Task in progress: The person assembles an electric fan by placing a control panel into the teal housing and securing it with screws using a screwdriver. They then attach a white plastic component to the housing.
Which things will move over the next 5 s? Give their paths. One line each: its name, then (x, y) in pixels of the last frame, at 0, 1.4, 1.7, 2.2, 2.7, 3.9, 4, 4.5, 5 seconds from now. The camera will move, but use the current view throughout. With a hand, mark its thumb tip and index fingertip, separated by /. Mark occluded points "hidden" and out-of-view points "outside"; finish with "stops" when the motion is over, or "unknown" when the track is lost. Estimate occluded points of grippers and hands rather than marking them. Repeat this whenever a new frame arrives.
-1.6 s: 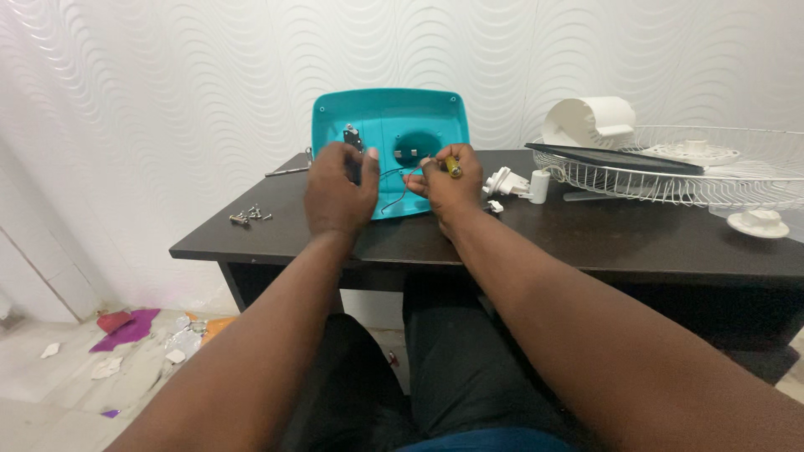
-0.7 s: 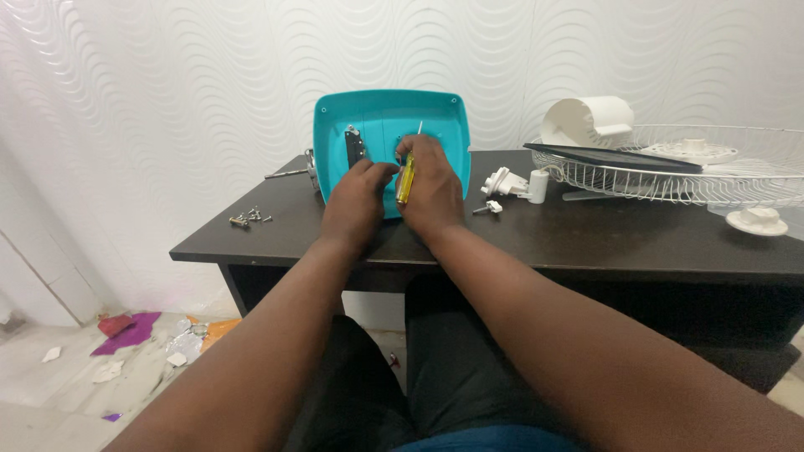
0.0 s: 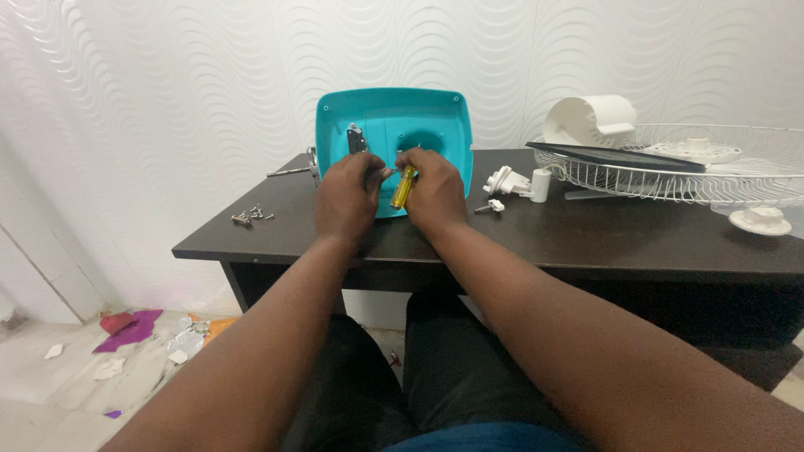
yellow-handled screwdriver: (404, 185) (449, 166) (485, 172) (574, 168) (557, 185) (548, 194) (553, 190) (547, 183) (459, 165)
white cylindrical capacitor with wires: (540, 186) (540, 186) (540, 186) (540, 186) (543, 175) (540, 178) (535, 179) (477, 166) (418, 165)
left hand: (387, 171)/(379, 169) (424, 198)/(420, 192) (456, 197)/(455, 190) (521, 189)/(512, 175) (543, 181)/(541, 159) (542, 185)/(536, 172) (537, 183)/(527, 170) (481, 160)/(462, 160) (399, 148)/(396, 165)
right hand: (410, 171)/(402, 159) (437, 163)/(446, 155) (465, 154)/(467, 165) (557, 147)/(555, 176) (545, 192)/(551, 190) (545, 197)/(548, 188) (545, 188)/(550, 180) (512, 183)/(517, 181) (427, 170)/(436, 153)

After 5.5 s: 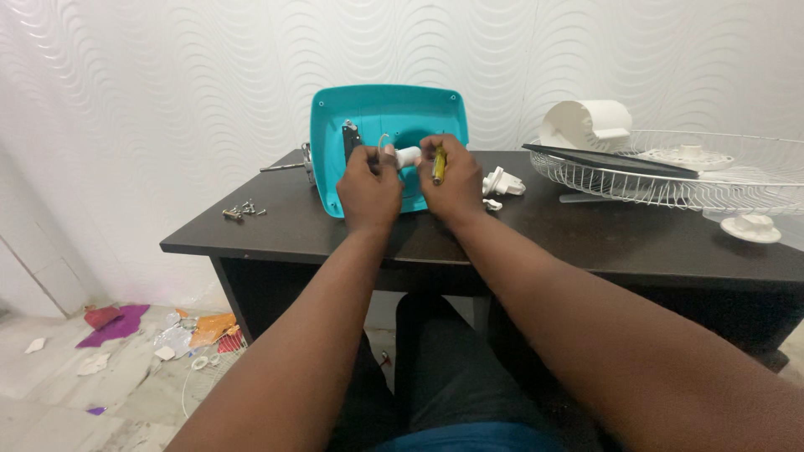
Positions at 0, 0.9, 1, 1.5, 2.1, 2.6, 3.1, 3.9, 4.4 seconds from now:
yellow-handled screwdriver: (440, 164) (439, 165) (440, 165) (435, 167) (433, 170) (427, 174) stops
left hand: (390, 146)/(385, 159) (388, 162)/(385, 165) (392, 167)/(391, 167) (395, 172)/(393, 171) (398, 172)/(401, 164) (396, 175)/(399, 165) (400, 176)/(397, 166) (376, 164)/(370, 169) (228, 177)/(225, 178)
right hand: (417, 159)/(426, 142) (413, 160)/(427, 150) (412, 161)/(428, 150) (412, 163)/(425, 149) (414, 165)/(422, 149) (410, 167)/(416, 147) (411, 175)/(412, 145) (409, 172)/(413, 150) (407, 170)/(410, 150)

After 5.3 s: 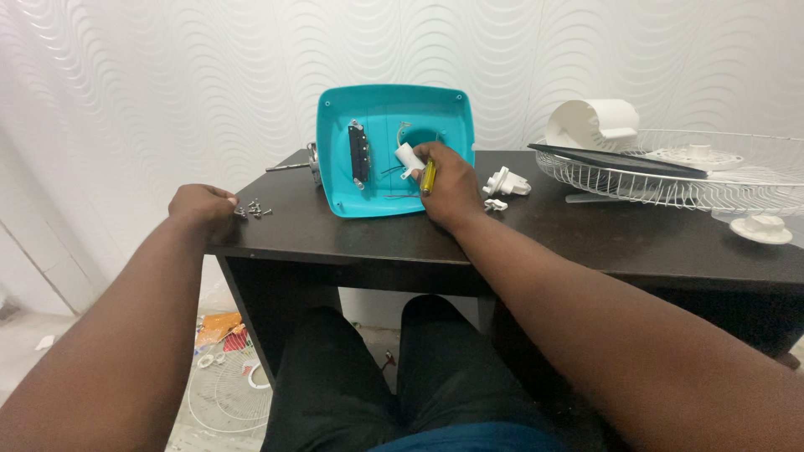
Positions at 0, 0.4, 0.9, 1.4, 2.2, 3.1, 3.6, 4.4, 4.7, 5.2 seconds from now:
small metal screw: hidden hidden (217, 188) (398, 169) (401, 169) hidden hidden hidden hidden hidden
left hand: (234, 206)/(238, 207) (241, 208)/(225, 219) (215, 180)/(216, 187) (393, 175)/(386, 167) (409, 173)/(394, 166) (410, 169)/(399, 171) (413, 169)/(401, 169) (410, 173)/(401, 173) (410, 170)/(406, 165) (411, 172)/(401, 165)

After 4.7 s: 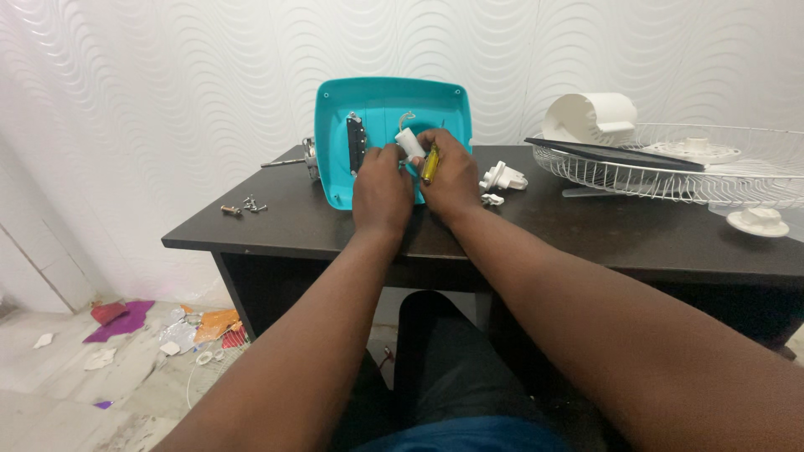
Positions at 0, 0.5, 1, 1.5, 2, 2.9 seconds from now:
white cylindrical capacitor with wires: (410, 143) (410, 143) (410, 144) (415, 152) (419, 162) (403, 178)
left hand: (405, 164)/(400, 158) (406, 166)/(396, 159) (404, 167)/(399, 156) (406, 175)/(399, 162) (410, 175)/(388, 151) (412, 182)/(389, 170)

